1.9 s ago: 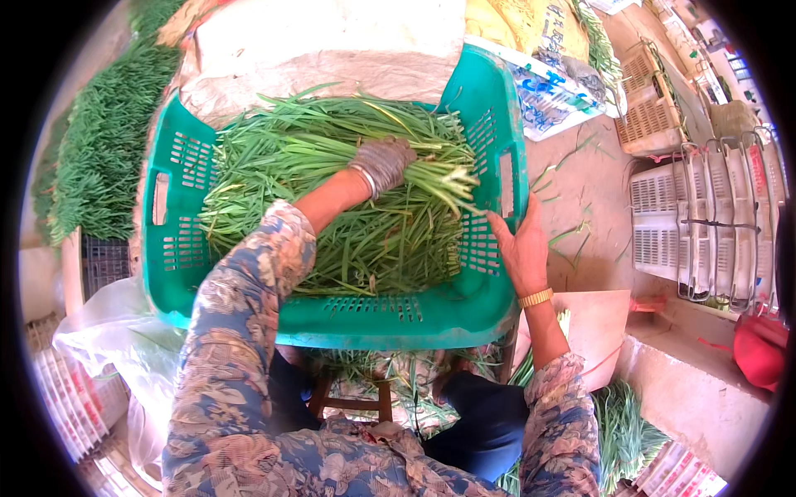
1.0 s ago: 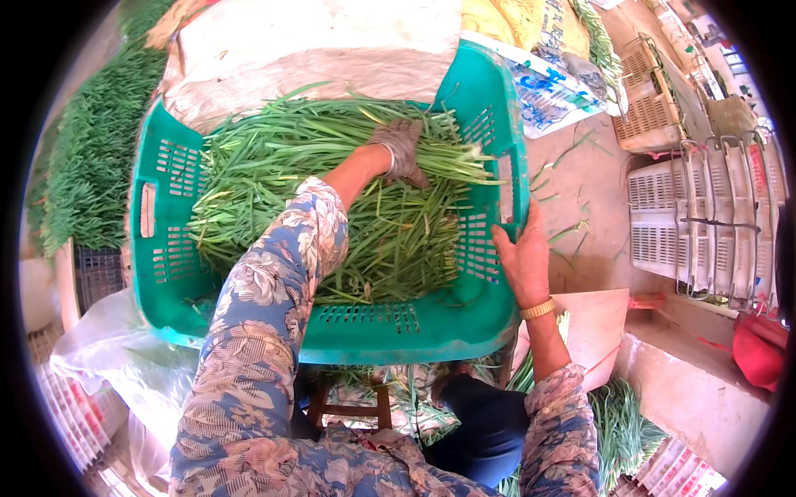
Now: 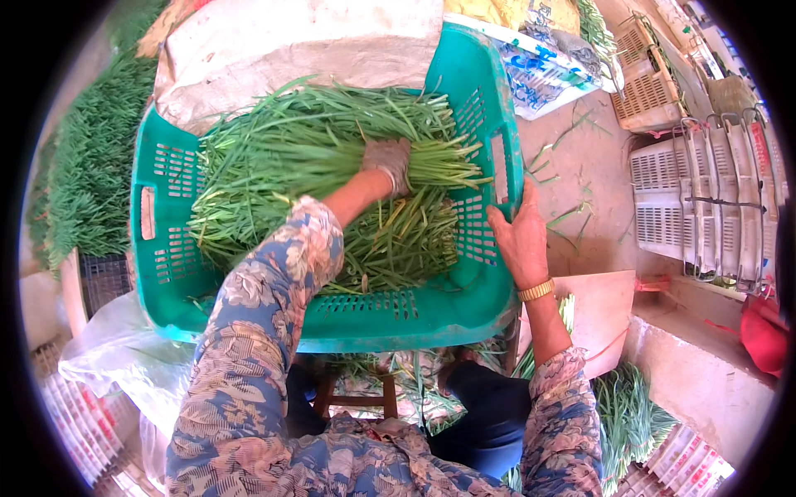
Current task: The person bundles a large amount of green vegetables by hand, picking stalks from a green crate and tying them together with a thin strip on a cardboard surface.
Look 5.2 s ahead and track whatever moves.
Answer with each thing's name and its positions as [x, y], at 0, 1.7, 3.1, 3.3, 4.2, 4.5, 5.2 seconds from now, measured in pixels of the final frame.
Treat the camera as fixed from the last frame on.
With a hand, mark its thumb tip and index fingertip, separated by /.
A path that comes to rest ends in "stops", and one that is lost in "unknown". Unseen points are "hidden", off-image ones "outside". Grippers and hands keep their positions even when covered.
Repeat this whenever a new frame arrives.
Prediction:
bunch of green chives: [367, 162] [253, 214] [347, 410] [333, 408] [321, 394] stops
left hand: [406, 193]/[400, 151] [218, 228]/[193, 183] [325, 462]/[343, 414] [316, 440]/[330, 400] [343, 450]/[343, 415] [357, 457]/[357, 416] [342, 447]/[346, 423]
right hand: [492, 211]/[527, 183] outside [449, 362]/[408, 318] [439, 364]/[386, 334] [327, 415]/[324, 397] [332, 406]/[326, 390] [332, 420]/[329, 400]

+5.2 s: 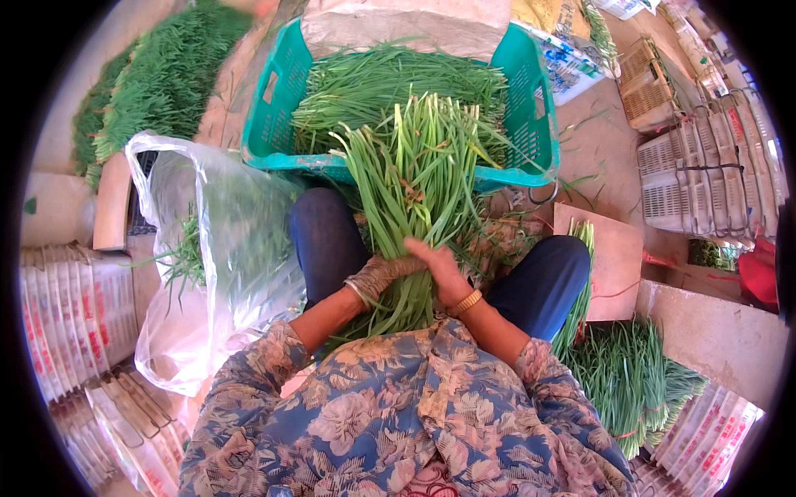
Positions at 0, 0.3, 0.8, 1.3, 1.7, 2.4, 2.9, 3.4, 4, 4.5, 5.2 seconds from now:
bunch of green chives: [410, 205] [413, 194] [407, 174] [352, 223] [359, 242] [353, 243] [349, 244] [354, 237] stops
left hand: [422, 262]/[422, 255] [434, 284]/[429, 258] [385, 283]/[390, 243] [306, 313]/[300, 278] [300, 326]/[296, 282] [314, 325]/[310, 284] stops
right hand: [418, 234]/[410, 233] [415, 233]/[407, 228] [427, 209]/[406, 199] [472, 174]/[450, 171] [540, 176]/[531, 182] [529, 227]/[545, 206] [413, 213]/[415, 206] [534, 204]/[535, 197] [493, 209]/[480, 205] [479, 234]/[489, 219] [491, 212]/[499, 201]

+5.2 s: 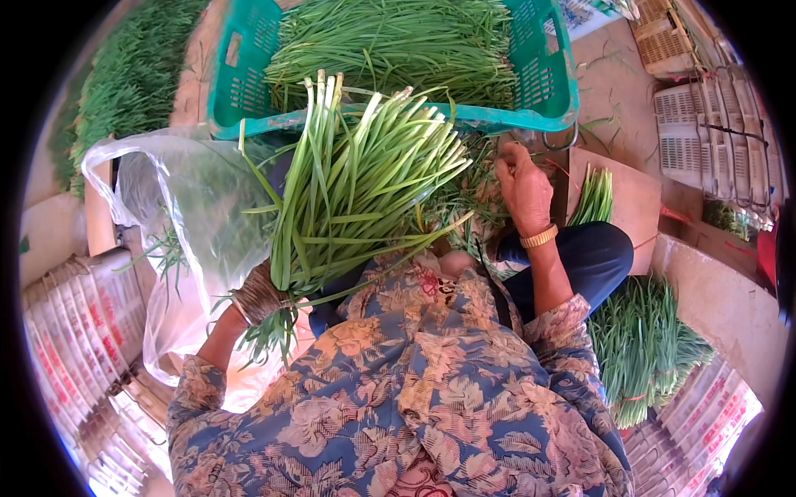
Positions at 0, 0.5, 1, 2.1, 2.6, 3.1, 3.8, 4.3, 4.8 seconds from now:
right hand: [500, 161]/[509, 148] [445, 186]/[445, 192] [470, 171]/[465, 172] [389, 292]/[386, 288] [468, 114]/[468, 103] [423, 197]/[409, 173] [429, 211]/[415, 181] [429, 163]/[425, 141] [510, 181]/[512, 166]

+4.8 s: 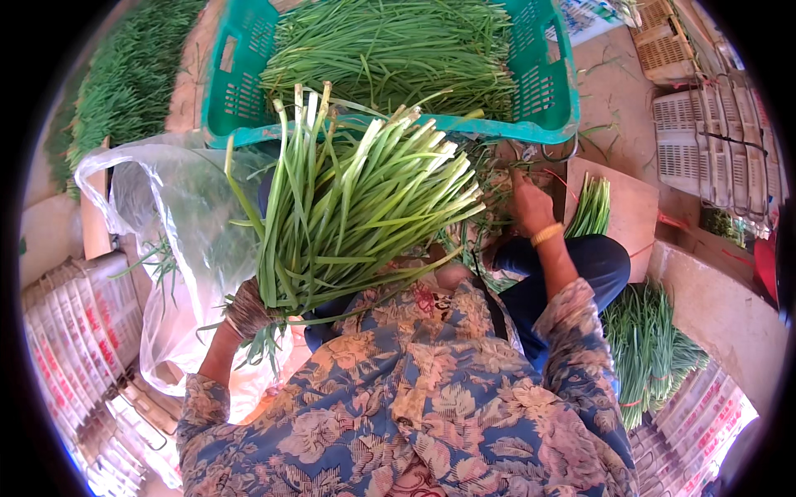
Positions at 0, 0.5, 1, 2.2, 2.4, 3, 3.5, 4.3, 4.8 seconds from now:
bunch of green chives: [338, 209] [338, 210] [335, 211] [320, 203] [319, 201] [324, 201] [332, 197] [328, 196] [326, 196]
left hand: [295, 314]/[289, 284] [295, 313]/[289, 286] [292, 313]/[288, 290] [266, 330]/[265, 293] [265, 329]/[268, 297] [275, 325]/[279, 298] unknown
right hand: [508, 192]/[510, 177] [459, 183]/[460, 173] [474, 184]/[461, 176] [473, 163]/[471, 157] [465, 205]/[458, 182] [473, 220]/[470, 204] [434, 181]/[434, 176] [443, 171]/[433, 160] [438, 158]/[436, 156]

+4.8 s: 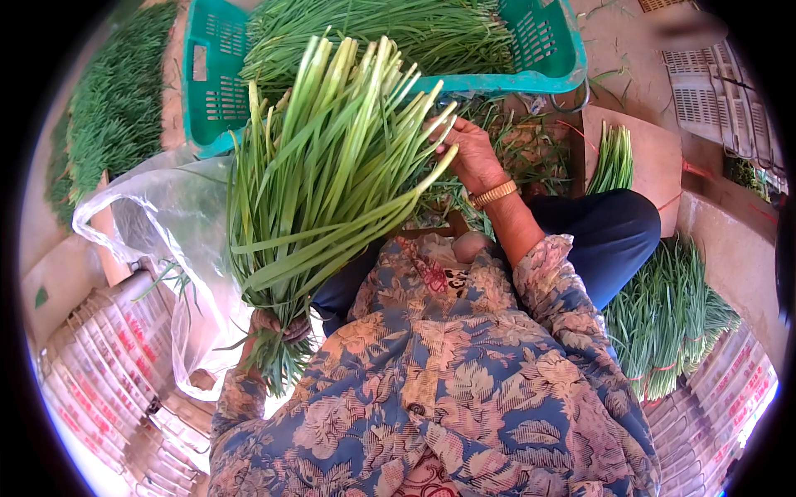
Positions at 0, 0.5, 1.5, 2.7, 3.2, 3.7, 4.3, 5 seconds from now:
bunch of green chives: [321, 184] hidden hidden hidden [309, 191] hidden hidden [302, 200]
right hand: [434, 124]/[431, 122] [419, 143]/[415, 117] [483, 179]/[482, 160] [484, 94]/[473, 85] [431, 80]/[413, 80] [451, 186]/[452, 172] [400, 341]/[417, 345] [442, 116]/[420, 125]

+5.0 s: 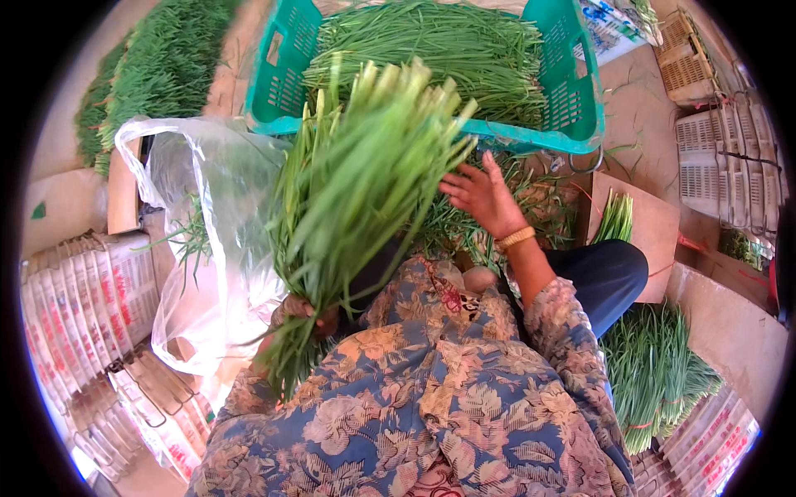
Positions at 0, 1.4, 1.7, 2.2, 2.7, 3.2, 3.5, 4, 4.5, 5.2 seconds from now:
bunch of green chives: [351, 193] hidden hidden hidden hidden [369, 218] [373, 236] [377, 234] stops
right hand: [481, 156]/[456, 162] [511, 176]/[461, 179] [498, 169]/[469, 165] [470, 173]/[464, 171] [513, 214]/[522, 203] [466, 164]/[448, 154] [467, 216]/[467, 191] [500, 188]/[494, 183] [507, 193]/[463, 190] [452, 162]/[437, 159]

